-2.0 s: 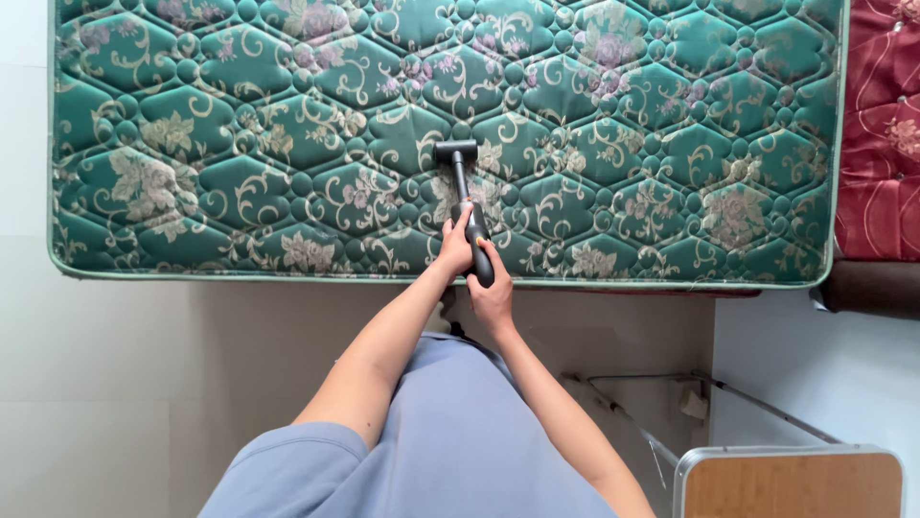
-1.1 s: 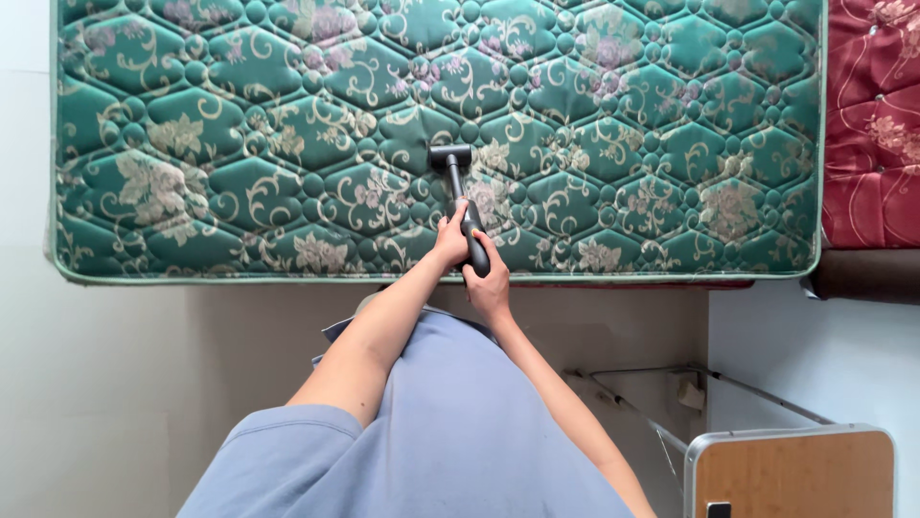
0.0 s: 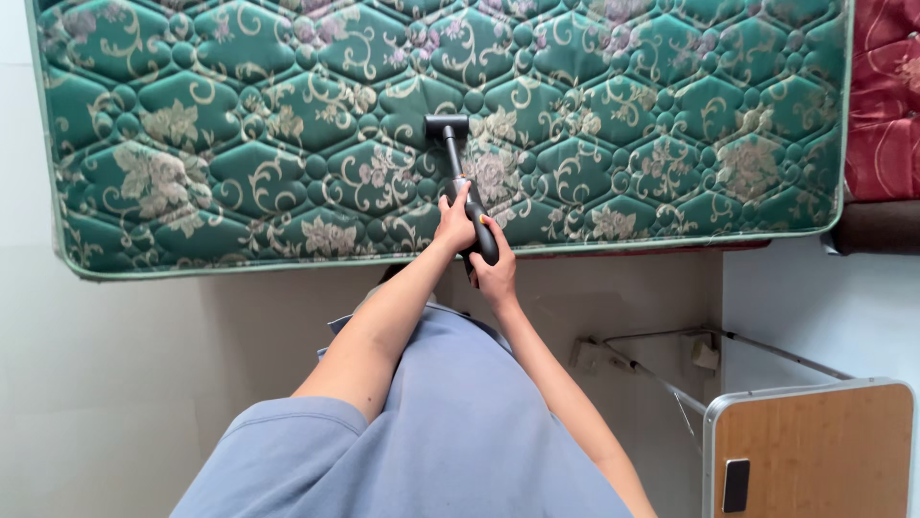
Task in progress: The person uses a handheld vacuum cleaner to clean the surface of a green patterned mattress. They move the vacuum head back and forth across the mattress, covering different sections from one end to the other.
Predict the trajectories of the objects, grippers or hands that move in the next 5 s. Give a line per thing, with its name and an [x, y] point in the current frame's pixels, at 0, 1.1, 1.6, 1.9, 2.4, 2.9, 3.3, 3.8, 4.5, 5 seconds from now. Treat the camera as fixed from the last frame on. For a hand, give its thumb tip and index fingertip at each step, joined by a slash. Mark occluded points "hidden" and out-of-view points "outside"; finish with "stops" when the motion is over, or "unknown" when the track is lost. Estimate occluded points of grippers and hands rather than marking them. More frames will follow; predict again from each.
black handheld vacuum cleaner: [464, 196] [441, 127] [438, 196] [438, 177] [419, 151] [421, 242] [414, 234] [393, 166] [387, 177] [386, 221]
left hand: [484, 219]/[467, 181] [462, 149]/[446, 116] [464, 229]/[447, 189] [458, 203]/[442, 166] [440, 180]/[424, 142] [443, 265]/[426, 225] [435, 258]/[420, 217] [418, 200]/[405, 159] [413, 202]/[398, 162] [413, 248]/[395, 207]
right hand: [473, 258]/[483, 217] [436, 168]/[452, 126] [445, 260]/[458, 219] [437, 236]/[451, 189] [415, 214]/[427, 166] [423, 316]/[431, 267] [410, 307]/[419, 260] [383, 230]/[396, 183] [371, 239]/[387, 192] [375, 290]/[394, 243]

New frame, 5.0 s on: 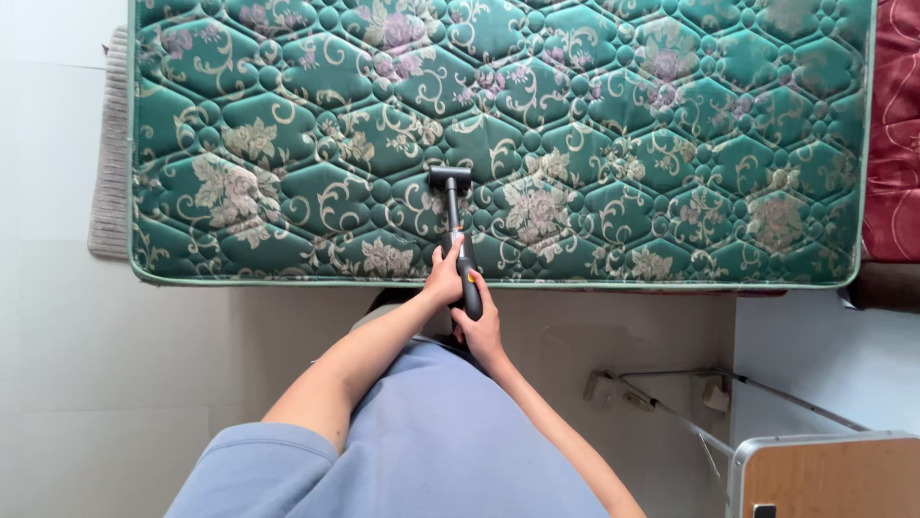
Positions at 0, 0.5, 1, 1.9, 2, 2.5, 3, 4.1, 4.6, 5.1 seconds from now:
black handheld vacuum cleaner: [459, 248] [447, 163] [442, 238] [433, 190] [432, 208] [426, 264] [419, 222] [398, 242] [393, 189] [385, 222]
left hand: [475, 274]/[460, 234] [463, 193]/[452, 156] [455, 274]/[444, 230] [449, 220]/[438, 180] [448, 236]/[436, 195] [442, 288]/[429, 246] [436, 251]/[427, 208] [417, 279]/[403, 234] [409, 223]/[400, 182] [400, 258]/[392, 216]
right hand: [453, 313]/[472, 270] [438, 216]/[457, 175] [436, 309]/[454, 266] [424, 252]/[440, 208] [424, 274]/[439, 230] [420, 339]/[433, 292] [409, 288]/[422, 244] [387, 314]/[405, 269] [375, 253]/[396, 210] [371, 291]/[392, 248]

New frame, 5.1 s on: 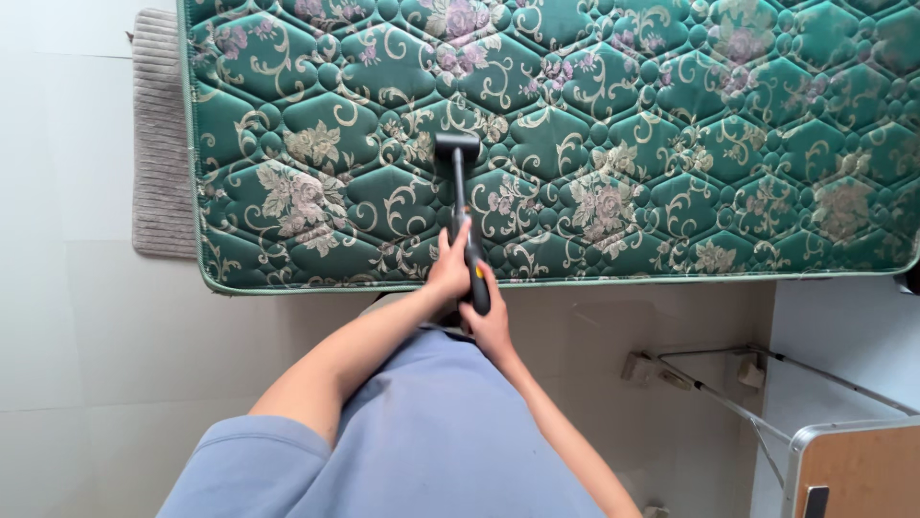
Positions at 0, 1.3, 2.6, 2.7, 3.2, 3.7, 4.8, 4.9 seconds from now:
black handheld vacuum cleaner: [466, 232] [444, 251] [411, 167] [411, 163] [400, 247] [391, 167] [369, 180] [370, 197]
left hand: [477, 265]/[466, 221] [460, 278]/[446, 235] [431, 197]/[422, 156] [431, 193]/[422, 150] [422, 290]/[406, 237] [416, 199]/[402, 155] [399, 210]/[381, 164] [396, 229]/[381, 181]
right hand: [462, 307]/[480, 261] [440, 330]/[456, 281] [387, 234]/[407, 182] [390, 231]/[408, 179] [387, 329]/[398, 281] [373, 239]/[396, 190] [349, 247]/[377, 202] [350, 259]/[375, 223]

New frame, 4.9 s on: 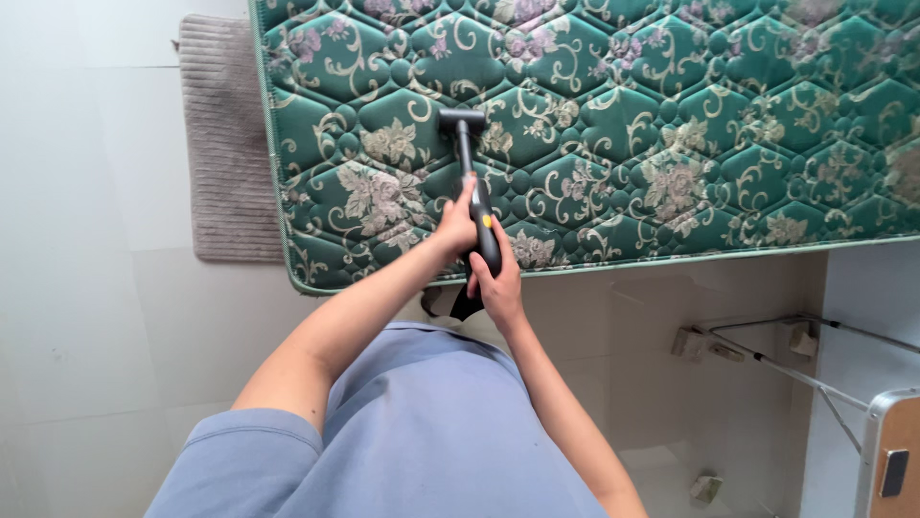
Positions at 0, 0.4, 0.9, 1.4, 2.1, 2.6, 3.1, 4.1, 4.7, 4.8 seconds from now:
black handheld vacuum cleaner: [474, 193] [474, 224] [464, 177] [465, 224] [456, 213] [452, 280] [437, 245] [415, 211] [408, 299] [405, 290]
left hand: [491, 222]/[473, 175] [492, 253]/[473, 209] [482, 208]/[464, 162] [484, 253]/[462, 209] [477, 231]/[452, 189] [471, 289]/[447, 245] [458, 264]/[436, 219] [438, 232]/[418, 188] [433, 321]/[411, 275] [430, 311]/[410, 265]
right hand: [474, 256]/[492, 219] [485, 279]/[494, 251] [473, 227]/[478, 203] [480, 279]/[488, 252] [469, 270]/[475, 242] [458, 346]/[467, 316] [440, 305]/[448, 277] [413, 271]/[422, 243] [412, 365]/[422, 334] [409, 352]/[419, 322]

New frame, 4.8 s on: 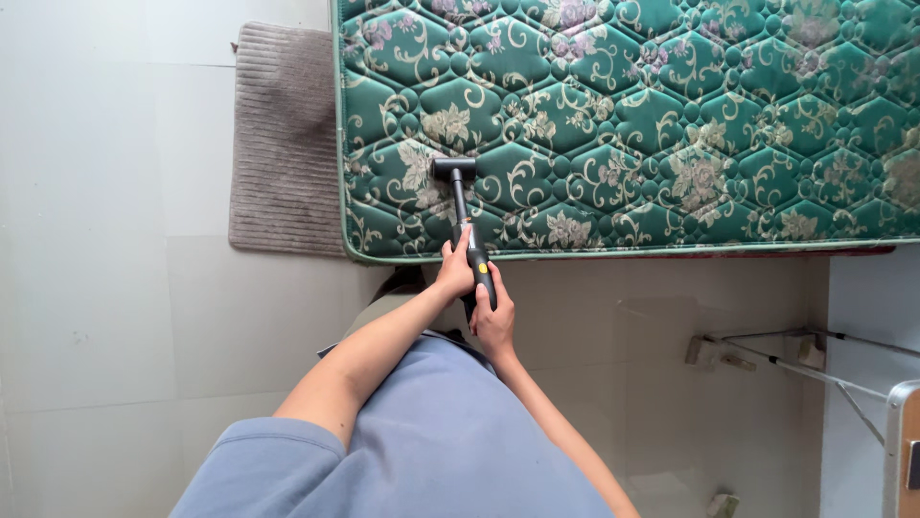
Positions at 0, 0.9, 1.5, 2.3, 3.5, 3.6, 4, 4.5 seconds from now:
black handheld vacuum cleaner: [469, 239] [447, 150] [427, 251] [408, 182] [393, 245] [391, 233] [379, 150] [369, 156]
left hand: [486, 267]/[467, 225] [467, 185]/[447, 142] [444, 274]/[430, 231] [431, 214]/[415, 174] [414, 277]/[398, 231] [413, 264]/[395, 219] [403, 185]/[386, 143] [392, 188]/[378, 145]
right hand: [480, 286]/[487, 262] [446, 186]/[457, 164] [425, 305]/[437, 279] [406, 222]/[419, 200] [394, 295]/[406, 268] [391, 281]/[403, 255] [378, 187]/[389, 166] [364, 197]/[377, 176]

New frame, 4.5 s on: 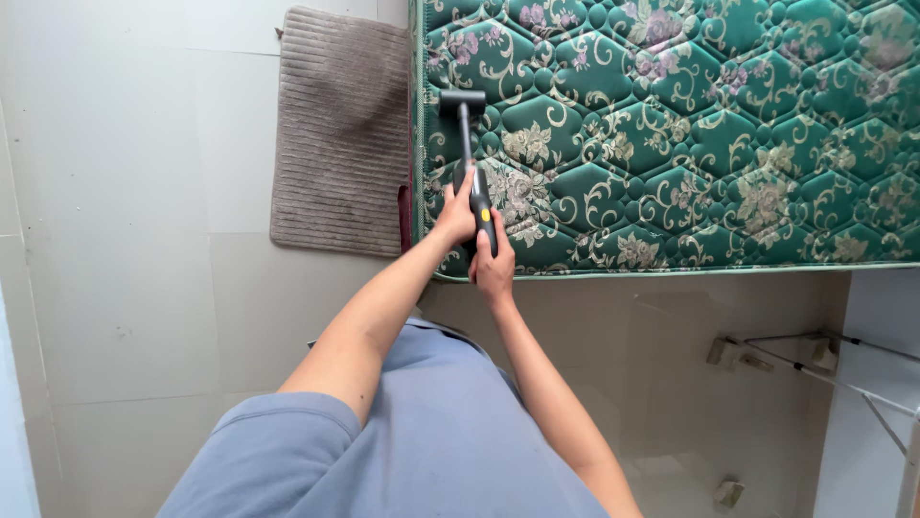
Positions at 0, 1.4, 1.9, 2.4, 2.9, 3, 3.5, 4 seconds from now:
black handheld vacuum cleaner: [473, 183] [426, 269] [403, 174] [404, 117] [416, 15] outside outside outside
left hand: [485, 211]/[471, 166] [441, 295]/[431, 252] [415, 204]/[418, 163] [416, 153]/[421, 113] [426, 60]/[428, 18] [429, 46]/[430, 2] outside outside
right hand: [482, 233]/[490, 209] [427, 319]/[438, 294] [397, 214]/[413, 195] [399, 151]/[416, 137] [413, 41]/[428, 29] [419, 25]/[433, 13] outside outside

